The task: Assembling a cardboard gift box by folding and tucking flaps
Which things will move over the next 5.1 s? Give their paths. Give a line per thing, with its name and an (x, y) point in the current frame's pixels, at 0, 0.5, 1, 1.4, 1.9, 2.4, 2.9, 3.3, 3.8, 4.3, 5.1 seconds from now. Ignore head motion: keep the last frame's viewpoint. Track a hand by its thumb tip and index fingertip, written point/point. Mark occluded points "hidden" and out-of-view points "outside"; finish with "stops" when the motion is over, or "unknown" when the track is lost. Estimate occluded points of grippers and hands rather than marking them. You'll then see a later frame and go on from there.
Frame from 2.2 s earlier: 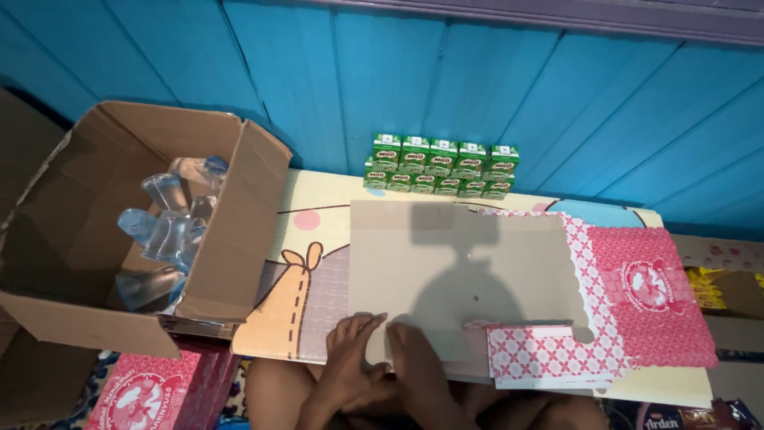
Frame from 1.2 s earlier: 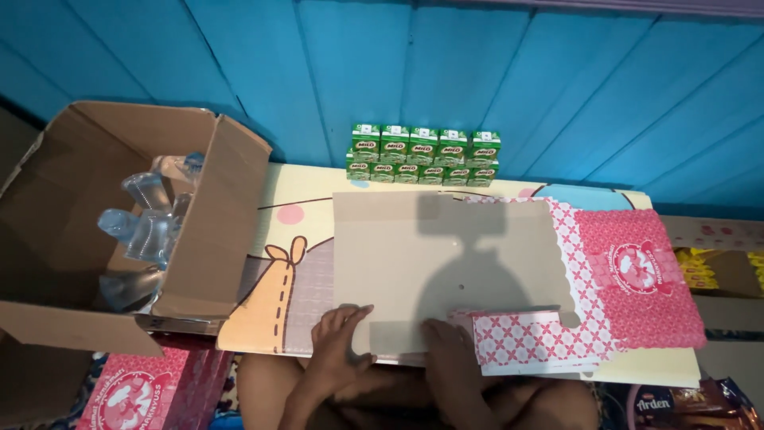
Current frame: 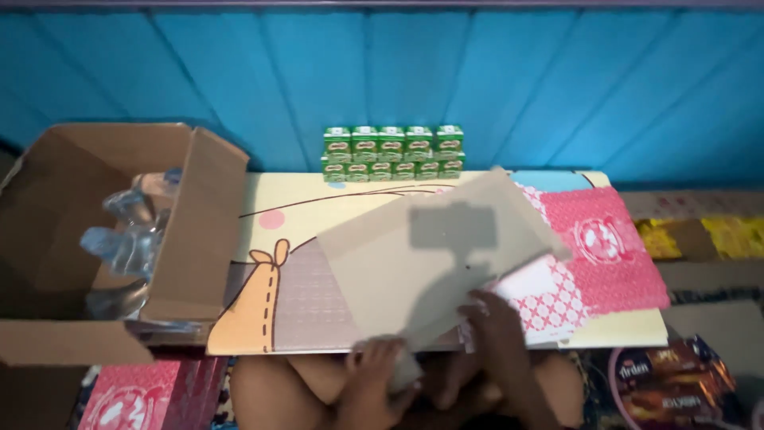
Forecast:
flat cardboard gift box blank with pink patterned underside: (438, 257) (456, 263) stops
left hand: (418, 387)/(405, 337) (483, 321)/(487, 291) (491, 296)/(488, 258) (493, 299)/(488, 261) (480, 307)/(487, 266) (483, 309)/(487, 267) (474, 318)/(476, 273) (464, 320)/(473, 277) (460, 321)/(470, 277) (457, 332)/(463, 285) (458, 333)/(456, 289)
right hand: (463, 332)/(462, 307) (526, 345)/(542, 321) (475, 340)/(504, 309) (480, 361)/(507, 336) (478, 355)/(508, 329) (480, 357)/(507, 329) (478, 358)/(508, 331) (458, 345)/(488, 312) (460, 341)/(485, 309) (458, 339)/(482, 310) (483, 363)/(498, 333)

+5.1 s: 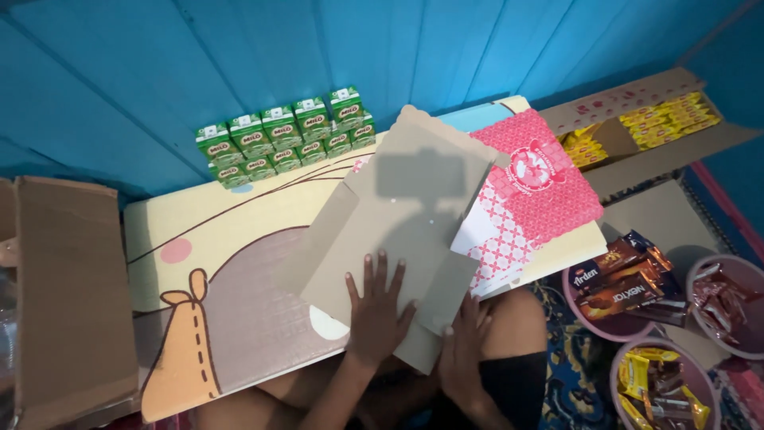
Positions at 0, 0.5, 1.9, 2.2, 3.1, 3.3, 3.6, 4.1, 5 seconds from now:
flat cardboard gift box blank with pink patterned underside: (398, 232) (397, 231) (389, 229) (364, 236) (323, 253) (324, 254) (320, 254) stops
left hand: (414, 306)/(400, 263) (417, 305)/(400, 263) (401, 323)/(390, 286) (344, 346)/(350, 307) (306, 338)/(290, 333) (303, 336)/(290, 329) (301, 335)/(289, 328) (301, 333)/(289, 325) (315, 356)/(296, 332)
right hand: (446, 328)/(454, 294) (439, 329)/(448, 297) (415, 323)/(420, 286) (388, 329)/(383, 303) (354, 346)/(348, 313) (347, 346)/(343, 316) (339, 353)/(332, 324) (322, 367)/(316, 347) (362, 292)/(348, 281)

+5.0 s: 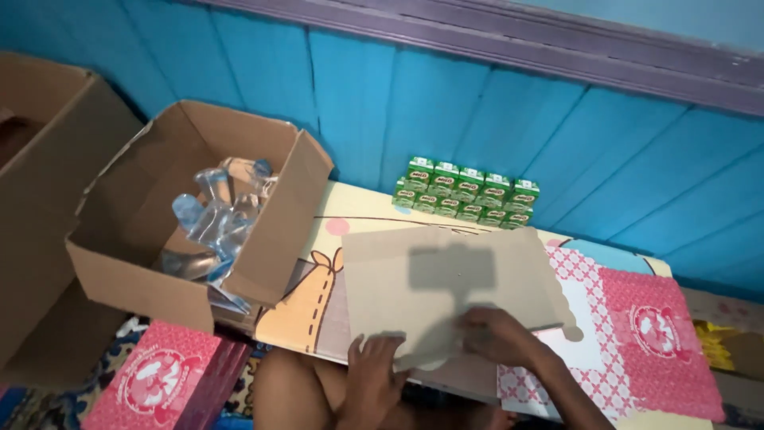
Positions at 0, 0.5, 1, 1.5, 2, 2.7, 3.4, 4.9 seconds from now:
flat cardboard gift box blank with pink patterned underside: (450, 293) (461, 321) (444, 328) (445, 322) (440, 318) (441, 318) (435, 326) (432, 322)
left hand: (407, 369)/(404, 338) (357, 314)/(361, 301) (355, 328)/(339, 302) (380, 317)/(361, 287) (383, 320)/(363, 286) (374, 327)/(357, 293) (365, 332)/(353, 298) (379, 325)/(368, 321)
right hand: (469, 342)/(460, 325) (412, 356)/(408, 349) (369, 307)/(359, 277) (375, 319)/(364, 281) (370, 317)/(364, 282) (370, 307)/(359, 278) (374, 323)/(364, 291) (371, 324)/(364, 290)

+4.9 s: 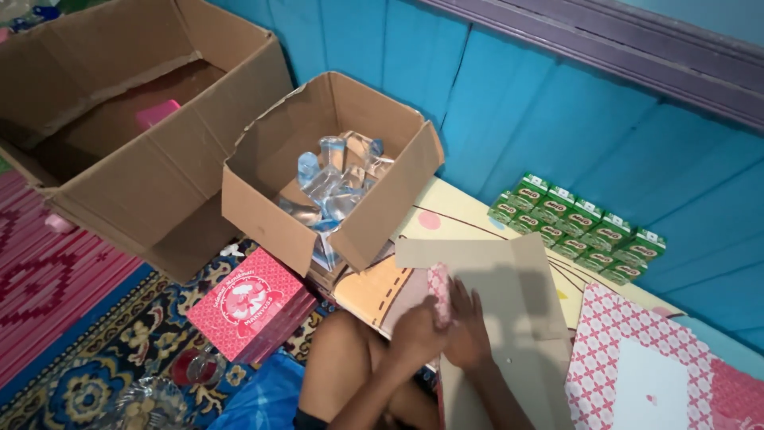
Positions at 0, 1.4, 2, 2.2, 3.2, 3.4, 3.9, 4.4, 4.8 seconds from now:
left hand: (448, 327)/(438, 319) (453, 323)/(438, 320) (455, 322)/(438, 297) (413, 319)/(409, 294) (461, 309)/(450, 277) (416, 301)/(414, 274) (439, 298)/(432, 279) (434, 301)/(431, 284) (459, 312)/(447, 280)
right hand: (436, 323)/(439, 289) (444, 328)/(447, 298) (446, 329)/(446, 294) (444, 316)/(445, 287) (443, 306)/(448, 271) (442, 296)/(445, 266) (442, 297)/(443, 266) (439, 298)/(442, 267) (443, 305)/(446, 269)

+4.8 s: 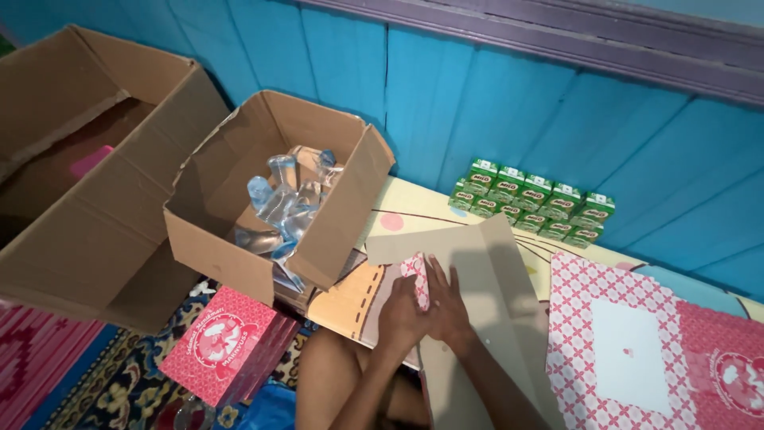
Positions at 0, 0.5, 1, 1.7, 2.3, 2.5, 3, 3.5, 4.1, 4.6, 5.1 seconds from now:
flat cardboard gift box blank with pink patterned underside: (481, 320) (482, 323) (484, 330) (481, 330) (481, 326) (482, 328) (480, 328) (484, 336) (478, 344) (494, 345) (541, 354)
left hand: (431, 310)/(415, 281) (425, 309)/(409, 283) (427, 311)/(416, 285) (437, 308)/(418, 286) (422, 302)/(401, 287) (401, 299)/(389, 281) (403, 304)/(390, 284) (415, 322)/(406, 303) outside/(418, 371) outside outside
right hand: (417, 306)/(413, 269) (416, 303)/(409, 267) (425, 325)/(422, 308) (422, 330)/(420, 313) (422, 326)/(415, 300) (418, 324)/(411, 298) (417, 324)/(411, 296) (446, 314)/(443, 292) outside outside (673, 425)/(687, 412)

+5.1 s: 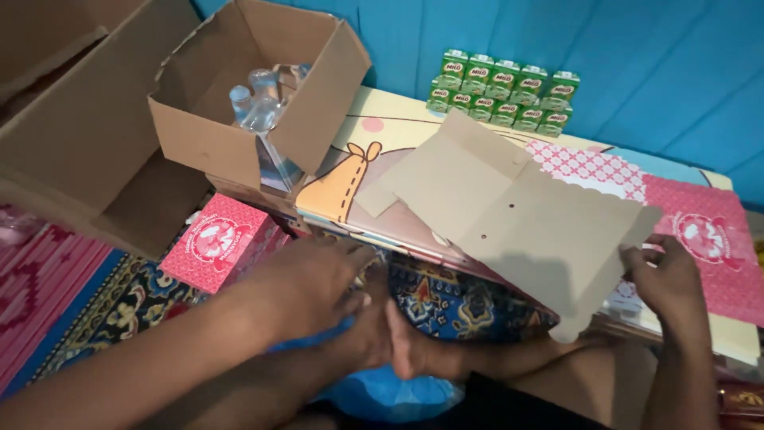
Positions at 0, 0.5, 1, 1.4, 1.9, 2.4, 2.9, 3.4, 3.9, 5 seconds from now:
flat cardboard gift box blank with pink patterned underside: (516, 217) (507, 203) (516, 189) (520, 186) (517, 191) (517, 193) (518, 192) (519, 189) (518, 190) (515, 184)
left hand: (356, 300)/(364, 258) (373, 241)/(383, 209) (419, 231)/(432, 209) (437, 239)/(436, 224) (432, 246)/(443, 214) (439, 241)/(434, 197) (435, 243)/(430, 194) stops
right hand: (629, 251)/(644, 245) (643, 228)/(654, 221) (640, 200)/(659, 192) (507, 269)/(506, 235) (496, 281)/(483, 254) (488, 266)/(479, 253) (493, 245)/(486, 241) (486, 246)/(490, 236) (490, 250)/(492, 230) (460, 237)/(470, 220)

